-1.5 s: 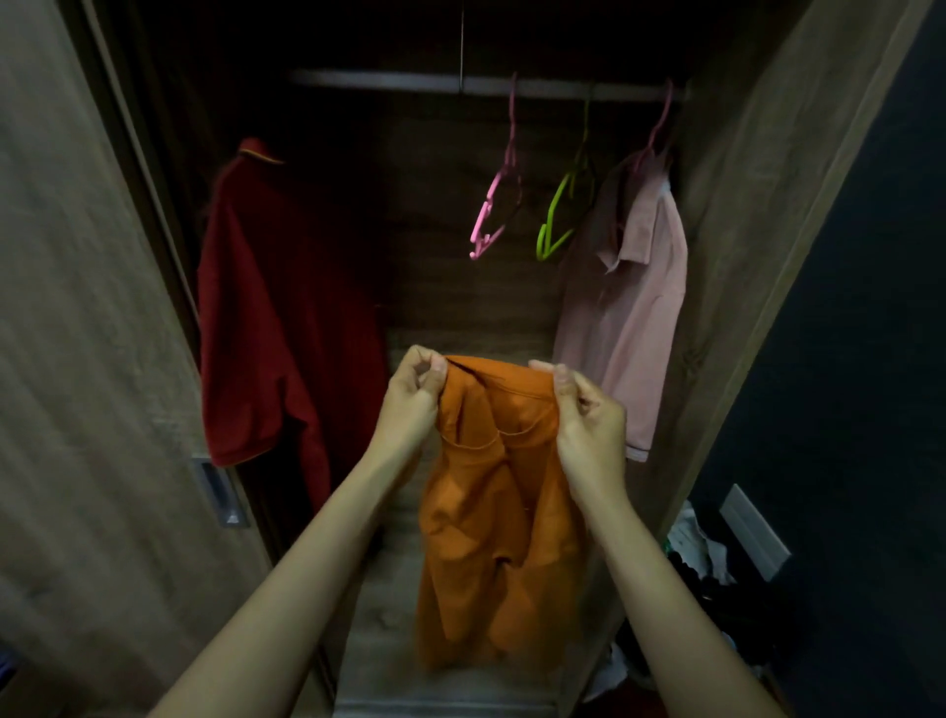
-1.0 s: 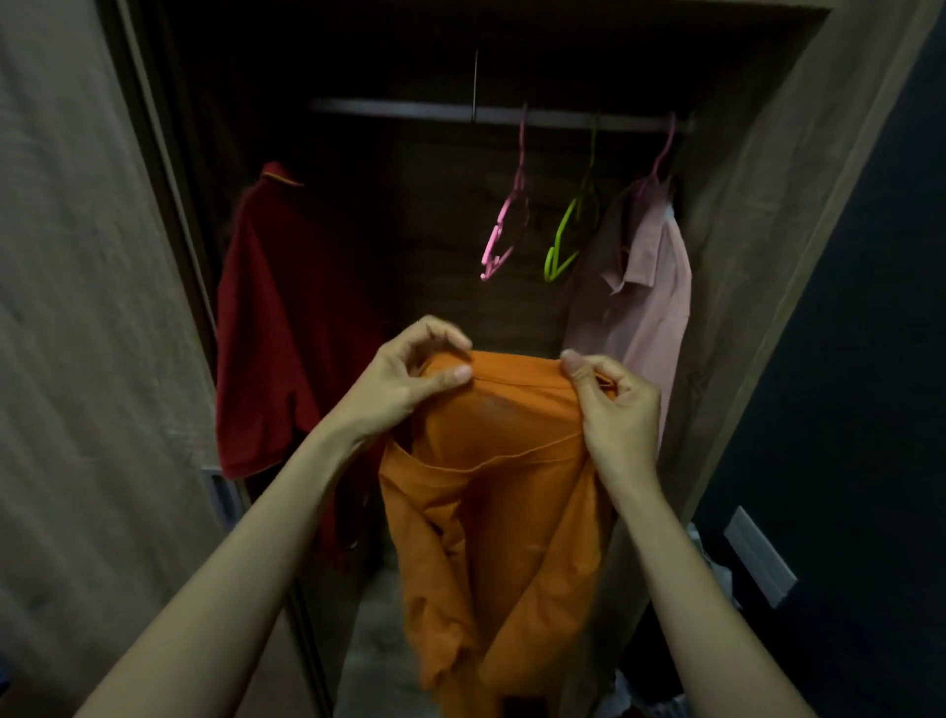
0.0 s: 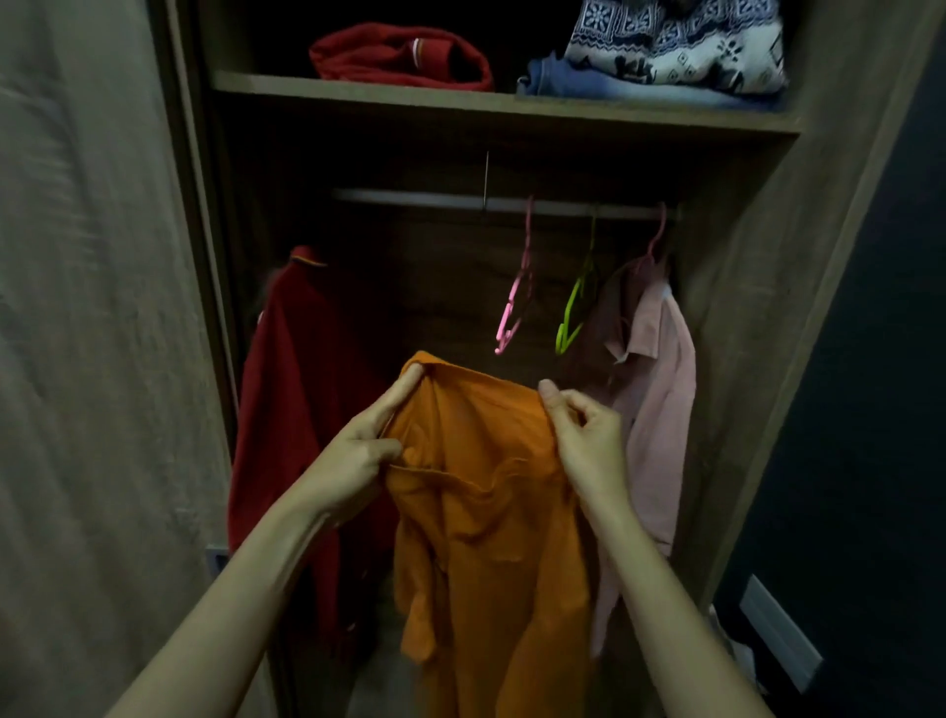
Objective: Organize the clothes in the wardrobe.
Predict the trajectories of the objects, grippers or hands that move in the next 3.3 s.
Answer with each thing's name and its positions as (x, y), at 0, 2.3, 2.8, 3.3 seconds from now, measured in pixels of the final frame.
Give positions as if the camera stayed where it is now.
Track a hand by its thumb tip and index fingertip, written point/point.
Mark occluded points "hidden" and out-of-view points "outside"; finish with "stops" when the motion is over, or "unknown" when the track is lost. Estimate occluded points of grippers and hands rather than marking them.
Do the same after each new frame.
orange T-shirt: (495, 548) (440, 514) (435, 532) (427, 494)
pink plastic hanger: (517, 293) (521, 443) (568, 419) (542, 379)
left hand: (404, 457)/(423, 365) (409, 414)/(474, 338) (471, 390)/(534, 306) (505, 305)/(489, 325)
right hand: (547, 383)/(533, 404) (598, 492)/(570, 460) (694, 500)/(613, 457) (664, 444)/(596, 442)

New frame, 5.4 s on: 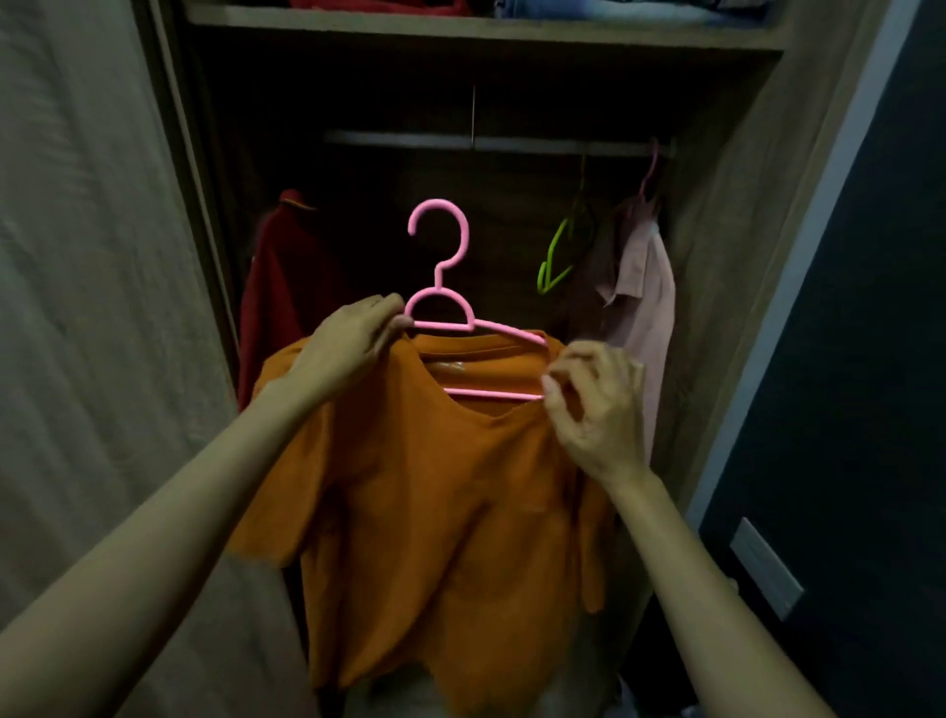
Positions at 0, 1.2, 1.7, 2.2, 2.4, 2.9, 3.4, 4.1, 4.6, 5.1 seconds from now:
orange T-shirt: (443, 518) (454, 485) (480, 489) (492, 493) (485, 494) (440, 451) (377, 367) (371, 359) (330, 254) (330, 254)
pink plastic hanger: (440, 333) (502, 327) (543, 332) (509, 337) (502, 329) (461, 275) (410, 216) (400, 200) (404, 192) (404, 192)
left hand: (409, 316)/(399, 328) (403, 318)/(386, 264) (335, 302)/(342, 305) (451, 309)/(459, 311) (445, 301)/(454, 305) (264, 269)/(232, 216) (210, 249)/(159, 191) (207, 248)/(151, 191) (242, 92)/(203, 14) outside
right hand: (550, 372)/(554, 366) (565, 333)/(561, 362) (608, 340)/(597, 365) (576, 351)/(566, 361) (594, 379)/(577, 369) (507, 323)/(497, 315) (421, 247)/(416, 248) (398, 233)/(404, 232) (401, 86)/(431, 39) outside

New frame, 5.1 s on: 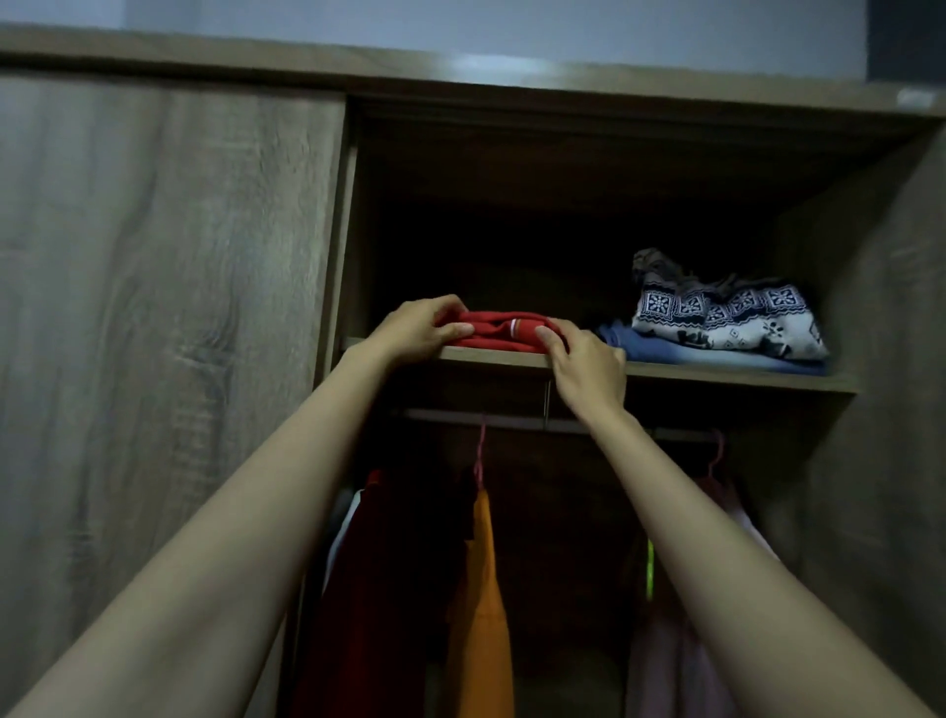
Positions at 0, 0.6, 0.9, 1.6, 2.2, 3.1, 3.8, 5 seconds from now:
red polo shirt with white trim: (503, 330) (532, 296) (576, 307) outside outside outside outside outside
left hand: (473, 325)/(471, 318) (512, 338)/(480, 233) (567, 214)/(530, 143) (682, 707)/(657, 663) outside outside outside (565, 596)/(564, 634)
right hand: (545, 325)/(555, 315) (577, 283)/(585, 296) (717, 148)/(707, 165) (781, 626)/(766, 639) outside (719, 717)/outside outside (682, 573)/(674, 581)

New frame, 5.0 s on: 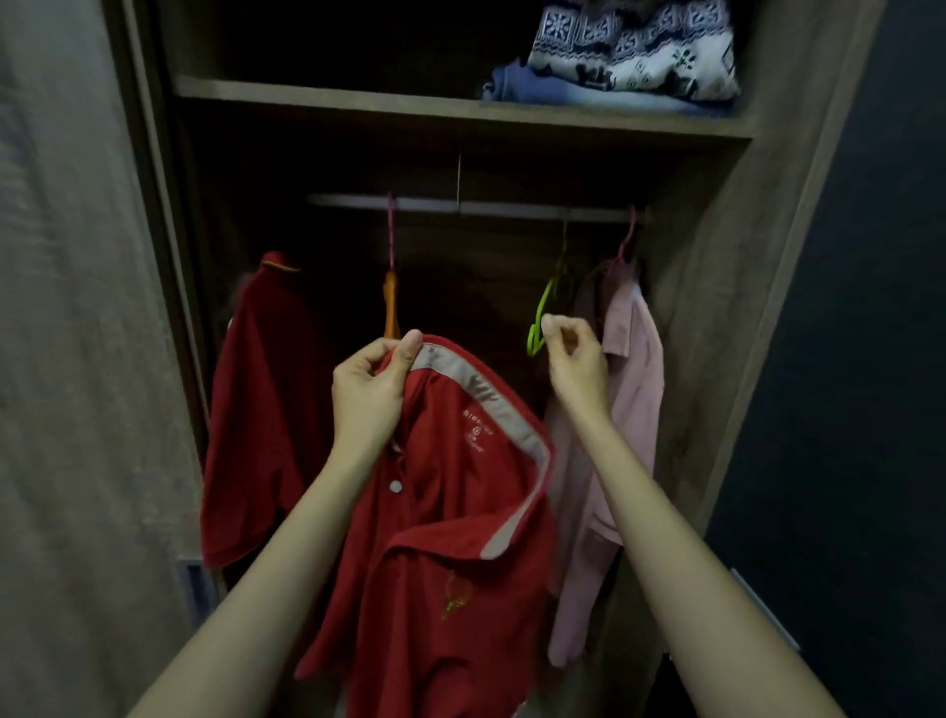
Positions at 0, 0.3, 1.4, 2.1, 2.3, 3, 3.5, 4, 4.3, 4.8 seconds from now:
red polo shirt with white trim: (443, 555) (373, 502) (360, 569) (308, 652) (334, 659) (376, 569) (342, 553) (343, 554) (354, 574) (424, 576)
lime green plastic hanger: (544, 308) (545, 305) (537, 374) (495, 511) (455, 496) (480, 402) (426, 329) (362, 365) (372, 365) (441, 385)
left hand: (416, 330)/(421, 363) (395, 319)/(401, 351) (351, 355)/(342, 382) (340, 381)/(334, 393) (395, 379)/(387, 389) (424, 345)/(421, 333) (359, 294)/(361, 285) (281, 329)/(286, 304) (303, 340)/(297, 326) (376, 347)/(379, 332)
right hand: (546, 321)/(541, 330) (536, 275)/(574, 281) (601, 417)/(581, 396) (594, 526)/(558, 505) (557, 512)/(524, 488) (593, 408)/(574, 397) (481, 493)/(477, 497) (557, 413)/(563, 422) (536, 410)/(538, 424) (512, 374)/(530, 397)

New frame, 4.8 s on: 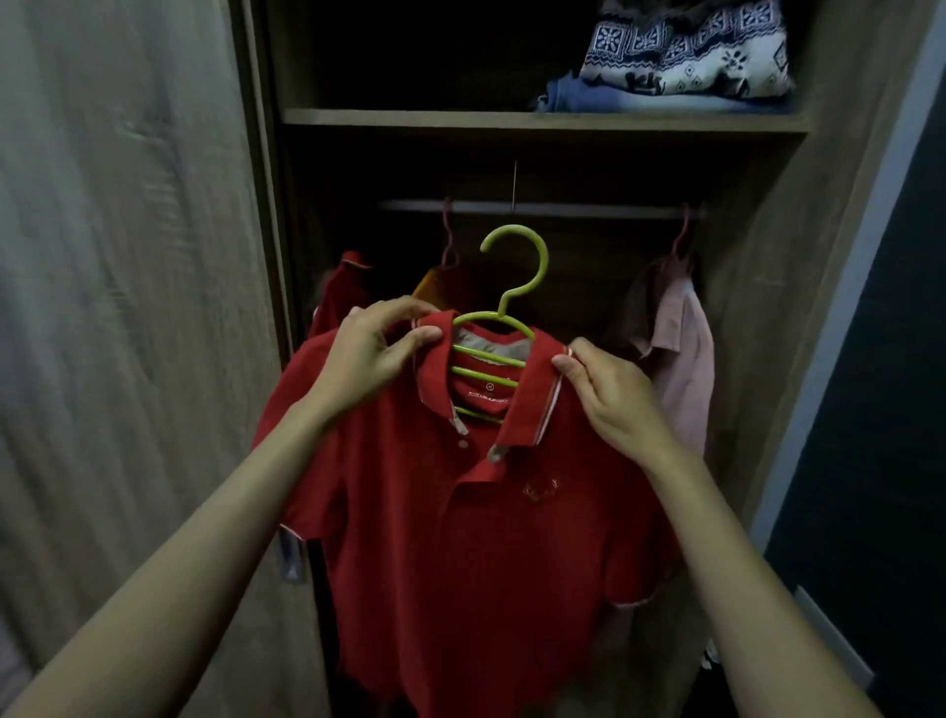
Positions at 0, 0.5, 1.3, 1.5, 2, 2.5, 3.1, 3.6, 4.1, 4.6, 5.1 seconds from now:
red polo shirt with white trim: (473, 526) (680, 534) (535, 461) (507, 430) (488, 402) (510, 407) (506, 394) (506, 394) (506, 394) (506, 394) hidden
lime green plastic hanger: (491, 363) (710, 352) (543, 286) (516, 255) (492, 232) (495, 244) (494, 246) (494, 246) hidden hidden hidden
wooden sliding wardrobe door: (133, 348) (133, 348) (133, 348) (133, 348) (133, 348) (133, 348) (133, 348) (133, 348) (14, 376) (137, 386) (316, 403)
left hand: (437, 331)/(439, 319) (416, 307)/(424, 292) (316, 290)/(259, 238) (295, 284)/(241, 237) (292, 288)/(241, 237) (292, 291)/(240, 236) (293, 325)/(252, 279) (258, 425)/(241, 382) (251, 449)/(232, 405) (302, 473)/(300, 432) (396, 496)/(402, 454)
right hand: (554, 357)/(571, 378) (821, 334)/(803, 363) (560, 307)/(552, 325) (522, 284)/(511, 296) (496, 267)/(497, 271) (504, 296)/(511, 293) (532, 323)/(538, 312) (306, 524)/(344, 490) (294, 538)/(351, 516) (365, 545)/(422, 535) (498, 564)/(555, 569)

